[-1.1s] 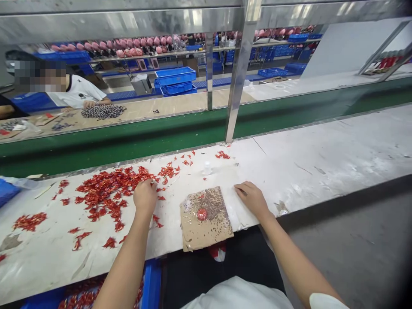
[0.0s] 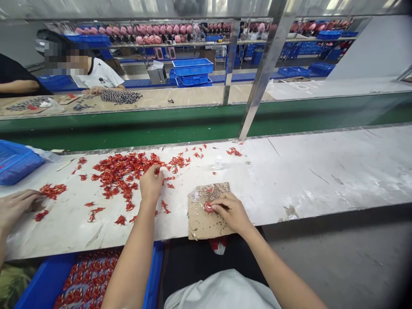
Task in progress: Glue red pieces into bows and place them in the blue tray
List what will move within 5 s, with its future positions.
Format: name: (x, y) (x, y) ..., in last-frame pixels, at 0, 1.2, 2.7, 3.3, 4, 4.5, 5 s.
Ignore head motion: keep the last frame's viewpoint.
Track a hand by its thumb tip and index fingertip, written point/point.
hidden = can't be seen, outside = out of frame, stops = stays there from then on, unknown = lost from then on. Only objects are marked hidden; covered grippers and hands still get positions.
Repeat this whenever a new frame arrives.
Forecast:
red plastic bow body: (156, 171) (192, 218) (193, 223) (205, 227) (203, 231) (203, 228) (205, 225)
small red bow piece: (210, 206) (211, 217) (212, 209) (209, 227) (205, 231) (210, 227) (215, 223)
left hand: (160, 171)/(160, 167) (188, 217)/(189, 210) (189, 223)/(193, 217) (201, 224)/(206, 216) (200, 227)/(206, 220) (201, 226)/(204, 217) (200, 225)/(203, 217)
right hand: (213, 205)/(210, 205) (213, 216)/(211, 212) (215, 208)/(213, 208) (211, 223)/(209, 224) (206, 227)/(205, 229) (207, 227)/(203, 224) (216, 216)/(215, 218)

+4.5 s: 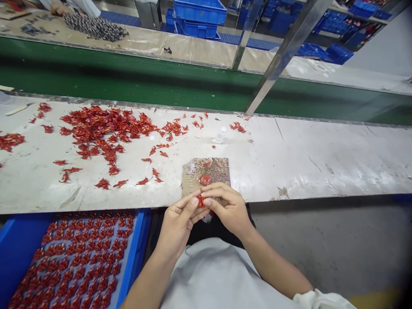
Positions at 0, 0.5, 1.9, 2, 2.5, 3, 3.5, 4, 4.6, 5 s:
red plastic bow body: (200, 201) (201, 198) (193, 195) (194, 195) (201, 200) (199, 200) (199, 207) (178, 218) outside outside
small red bow piece: (209, 201) (215, 198) (211, 184) (211, 184) (205, 200) hidden hidden hidden hidden hidden
left hand: (197, 198)/(200, 190) (196, 197)/(199, 190) (189, 196)/(191, 190) (190, 197)/(191, 190) (198, 199)/(202, 192) (198, 200)/(200, 192) (200, 206)/(201, 196) (179, 220)/(182, 206) outside outside
right hand: (205, 200)/(201, 198) (217, 190)/(215, 192) (214, 181)/(212, 183) (214, 182)/(212, 184) (208, 196)/(207, 199) (203, 198)/(202, 200) (203, 202)/(201, 202) (183, 218)/(182, 216) (139, 262)/(137, 243) (150, 275)/(152, 273)

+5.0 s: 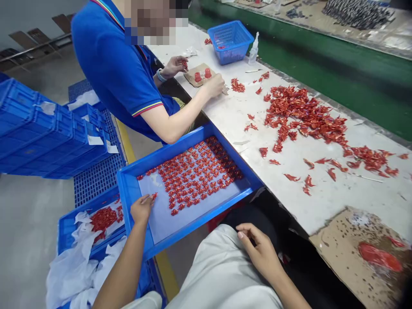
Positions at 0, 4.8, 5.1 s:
right hand: (241, 234)/(238, 232) outside outside

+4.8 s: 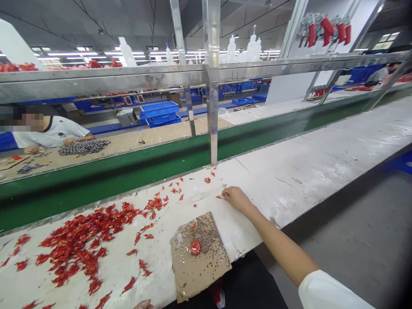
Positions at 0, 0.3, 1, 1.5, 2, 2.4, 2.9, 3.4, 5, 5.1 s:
red plastic bow body: hidden hidden hidden (114, 271) (139, 273) (184, 272) (195, 284) (187, 302) hidden hidden
small red bow piece: hidden hidden hidden (195, 248) (196, 252) (194, 273) hidden hidden hidden hidden
right hand: (226, 197)/(223, 197) (236, 199)/(234, 197) (239, 213)/(239, 208) (197, 244)/(194, 248) (199, 248)/(195, 249) (197, 267)/(193, 270) (197, 280)/(195, 283) (195, 301)/(191, 301) outside outside

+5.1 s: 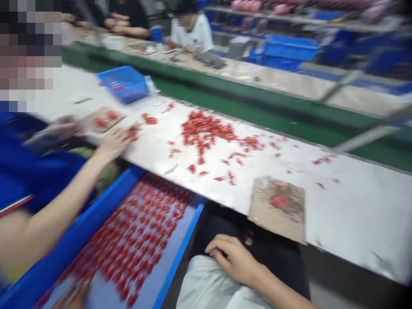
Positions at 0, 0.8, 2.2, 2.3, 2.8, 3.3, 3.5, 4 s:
red plastic bow body: hidden hidden (236, 157) (234, 163) (255, 181) (311, 217) (311, 219) (308, 225)
small red bow piece: hidden hidden (294, 198) (291, 199) (310, 214) (323, 225) (322, 225) hidden
right hand: (215, 251)/(205, 255) (325, 180)/(317, 180) (297, 198)/(292, 197) (295, 198)/(290, 197) (314, 212)/(309, 210) (328, 222)/(323, 222) (327, 222)/(321, 222) (316, 226)/(311, 224)

